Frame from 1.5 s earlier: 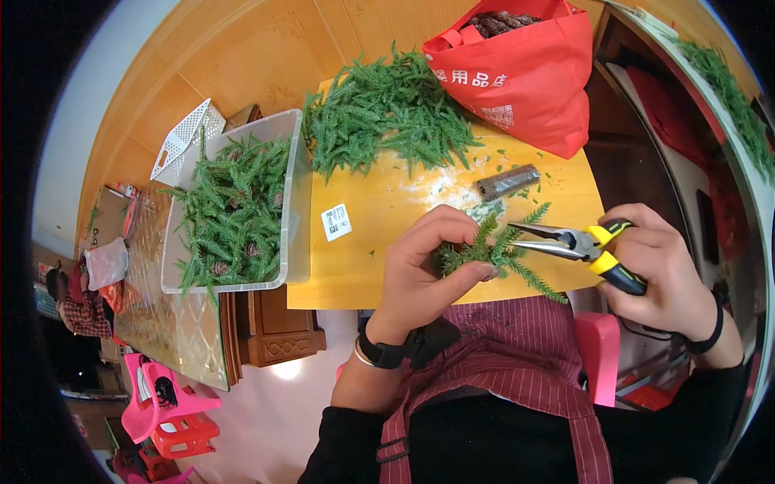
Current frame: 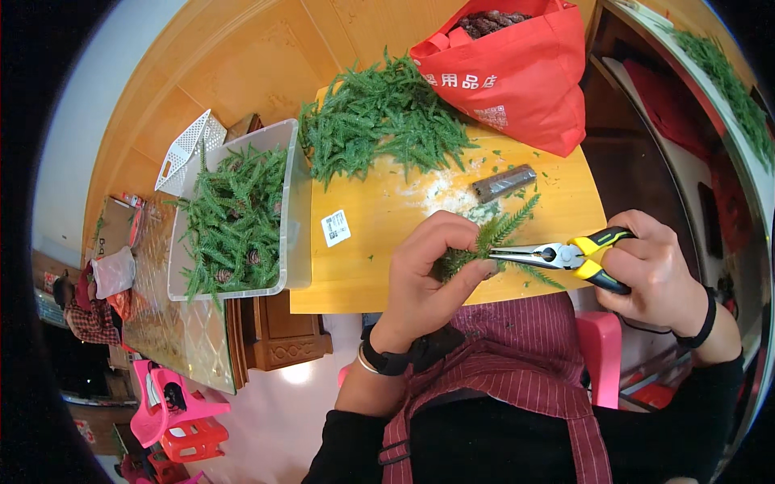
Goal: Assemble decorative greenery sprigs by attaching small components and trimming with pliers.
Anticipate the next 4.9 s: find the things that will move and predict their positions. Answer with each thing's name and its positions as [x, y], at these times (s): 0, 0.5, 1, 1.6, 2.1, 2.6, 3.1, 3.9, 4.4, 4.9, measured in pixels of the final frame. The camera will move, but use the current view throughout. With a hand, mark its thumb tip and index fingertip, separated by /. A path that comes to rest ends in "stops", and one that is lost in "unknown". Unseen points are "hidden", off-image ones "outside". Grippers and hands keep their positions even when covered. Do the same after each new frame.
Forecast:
yellow and black needle-nose pliers: [572, 255] [591, 245] [587, 240] [575, 255] [578, 256] [579, 256] [578, 257] [591, 252] [590, 259] [574, 255]
greenery ring with pine cone: [482, 252] [485, 254] [496, 268] [496, 287] [497, 285] [494, 274] [492, 280] [475, 251] [479, 249] [482, 262]
left hand: [491, 275]/[481, 252] [490, 271]/[472, 252] [498, 289]/[479, 274] [495, 303]/[477, 281] [500, 301]/[482, 282] [501, 297]/[493, 284] [503, 309]/[490, 291] [485, 294]/[489, 298] [489, 293]/[491, 297] [495, 285]/[474, 278]
right hand: [602, 282]/[608, 266] [611, 291]/[605, 280] [609, 262]/[619, 247] [602, 265]/[611, 253] [603, 272]/[615, 255] [603, 270]/[613, 251] [605, 275]/[615, 250] [619, 267]/[627, 250] [615, 268]/[622, 253] [601, 277]/[612, 260]

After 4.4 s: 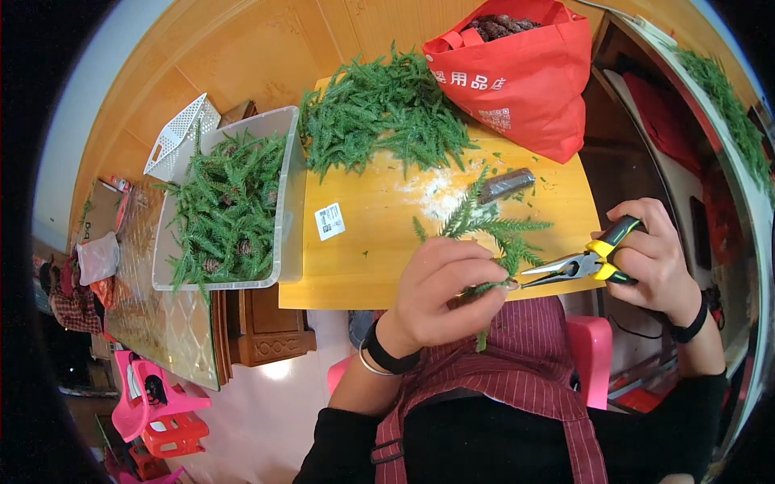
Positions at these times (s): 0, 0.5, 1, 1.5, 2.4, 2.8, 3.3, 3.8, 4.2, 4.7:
yellow and black needle-nose pliers: [591, 263] [576, 258] [578, 263] [580, 252] [600, 192] [540, 190] [511, 198] [559, 210] [566, 213] [563, 201]
greenery ring with pine cone: [487, 248] [490, 260] [485, 260] [494, 269] [477, 249] [479, 238] [472, 232] [284, 197] [211, 150] [233, 157]
left hand: [494, 292]/[498, 296] [500, 284]/[483, 276] [493, 279]/[478, 274] [496, 286]/[470, 269] [461, 234]/[452, 208] [483, 269]/[461, 199] [481, 242]/[459, 192] [258, 190]/[247, 166] [198, 131]/[196, 131] [217, 113]/[203, 94]
right hand: [614, 273]/[622, 258] [601, 280]/[613, 264] [615, 289]/[624, 269] [606, 282]/[624, 270] [606, 240]/[599, 232] [539, 251]/[526, 222] [513, 251]/[517, 249] [569, 230]/[580, 228] [581, 241]/[590, 240] [567, 235]/[574, 222]

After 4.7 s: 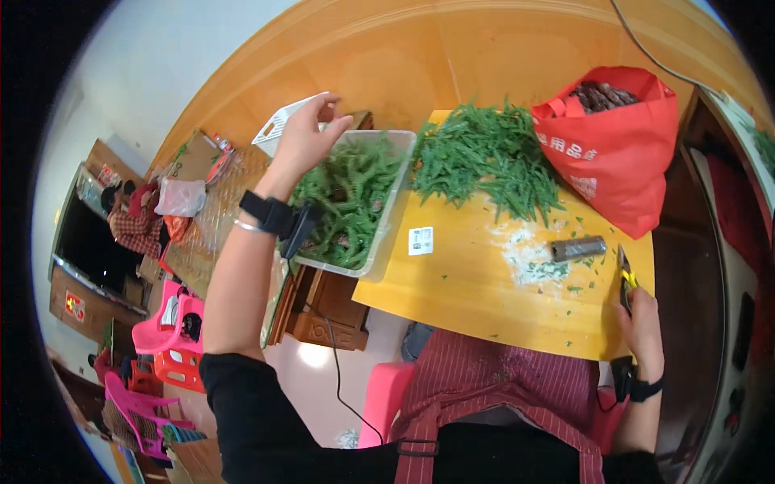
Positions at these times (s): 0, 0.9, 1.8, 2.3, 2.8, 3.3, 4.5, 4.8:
yellow and black needle-nose pliers: [626, 276] [613, 263] stops
green pine sprig ring: hidden hidden [480, 239] [473, 265] [481, 266] [485, 269] [484, 273] [491, 267]
left hand: [348, 121]/[336, 100] [499, 188]/[488, 166] [457, 239]/[463, 218] [457, 268]/[459, 251] [464, 270]/[466, 255] [466, 272]/[469, 257] [467, 273]/[469, 258] [476, 266]/[478, 253]
right hand: [622, 309]/[631, 298] [605, 243]/[613, 237] [627, 110]/[628, 105] [589, 132]/[585, 112] [593, 159]/[582, 149] [567, 147]/[565, 122] [564, 134]/[562, 131] [577, 135]/[577, 129]

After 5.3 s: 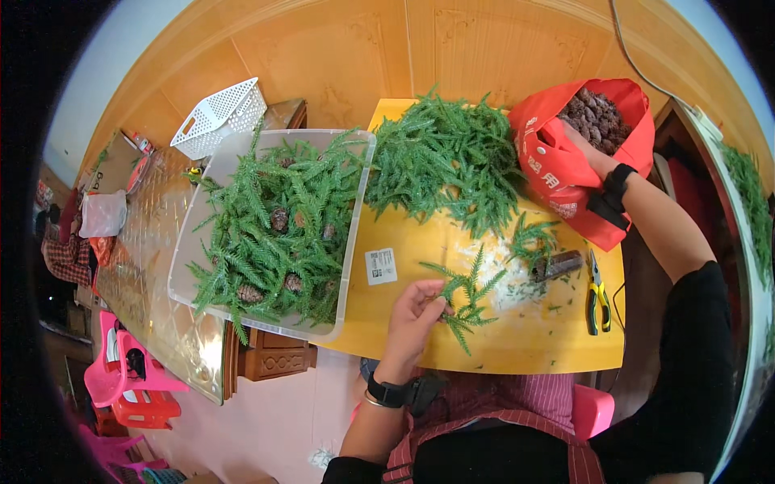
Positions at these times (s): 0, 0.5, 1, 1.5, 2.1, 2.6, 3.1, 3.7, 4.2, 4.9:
green pine sprig ring: [460, 298] [458, 299] [462, 295] [467, 296] [473, 297] [518, 328] [543, 339] [546, 353] [549, 337] [548, 344]
handful of small pine cones: hidden hidden [627, 106] [503, 255] stops
right hand: [542, 129]/[534, 129] [546, 130]/[543, 116] [617, 106]/[618, 94] [499, 271]/[487, 248] [542, 276]/[535, 264] [543, 332]/[538, 299] [569, 330]/[567, 309] [579, 351]/[547, 314] [575, 320]/[571, 305] [564, 364]/[563, 355]

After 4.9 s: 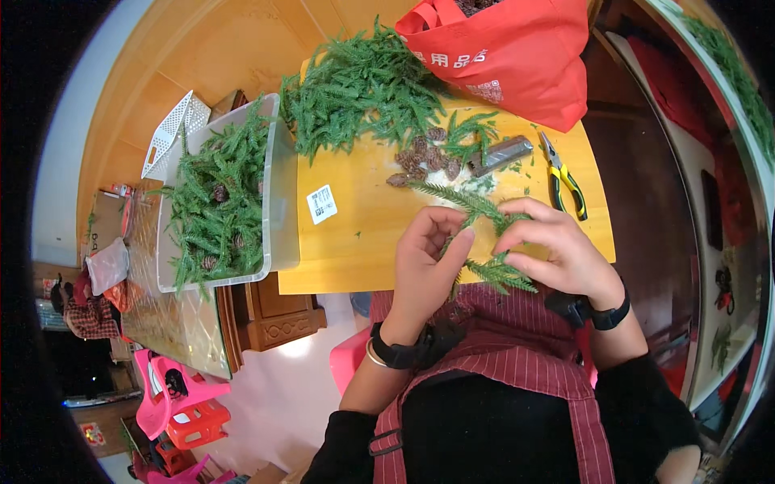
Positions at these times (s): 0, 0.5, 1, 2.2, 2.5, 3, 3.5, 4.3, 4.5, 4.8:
green pine sprig ring: [484, 238] [501, 243] [497, 234] [505, 251] [502, 252] [513, 251] [488, 278] [491, 247] [490, 235] [492, 226]
left hand: [469, 233]/[462, 217] [497, 272]/[493, 236] [477, 266]/[488, 253] [486, 260]/[488, 246] [477, 254]/[481, 243] [469, 238]/[462, 187] [473, 263]/[469, 230] [475, 241]/[463, 225] [475, 231]/[462, 213] [418, 183]/[448, 181]
right hand: [512, 260]/[508, 250] [512, 251]/[510, 241] [528, 247]/[538, 233] [548, 239]/[525, 220] [535, 261]/[523, 232] [527, 249]/[523, 217] [498, 297]/[517, 204] [495, 280]/[499, 219] [496, 261]/[503, 210] [491, 264]/[493, 204]

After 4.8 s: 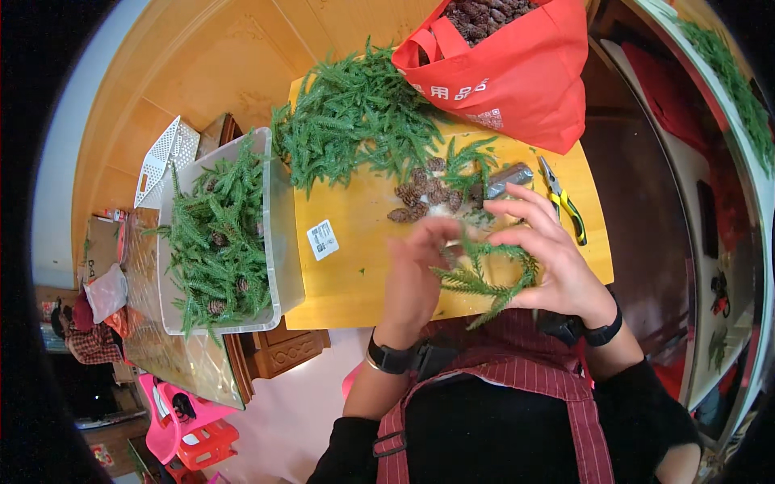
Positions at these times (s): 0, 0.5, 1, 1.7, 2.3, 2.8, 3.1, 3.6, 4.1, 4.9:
yellow and black needle-nose pliers: [557, 192] [557, 192] [557, 192] [557, 192] [557, 192] [557, 192] [557, 192] [557, 192] [557, 192] [574, 189]
green pine sprig ring: [496, 271] [503, 265] [495, 239] [496, 253] [498, 254] [501, 256] [499, 258] [500, 258] [493, 250] [487, 240]
left hand: [424, 235]/[452, 228] [479, 260]/[474, 222] [476, 256]/[470, 243] [492, 266]/[480, 261] [489, 265]/[479, 259] [494, 266]/[483, 263] [494, 268]/[483, 263] [491, 264]/[479, 265] [484, 257]/[471, 254] [475, 270]/[477, 270]
right hand: [497, 306]/[497, 250] [550, 321]/[521, 200] [515, 257]/[519, 230] [519, 245]/[511, 232] [515, 250]/[513, 242] [517, 252]/[518, 246] [514, 253]/[516, 249] [517, 257]/[520, 255] [543, 227]/[542, 202] [587, 216]/[585, 198]

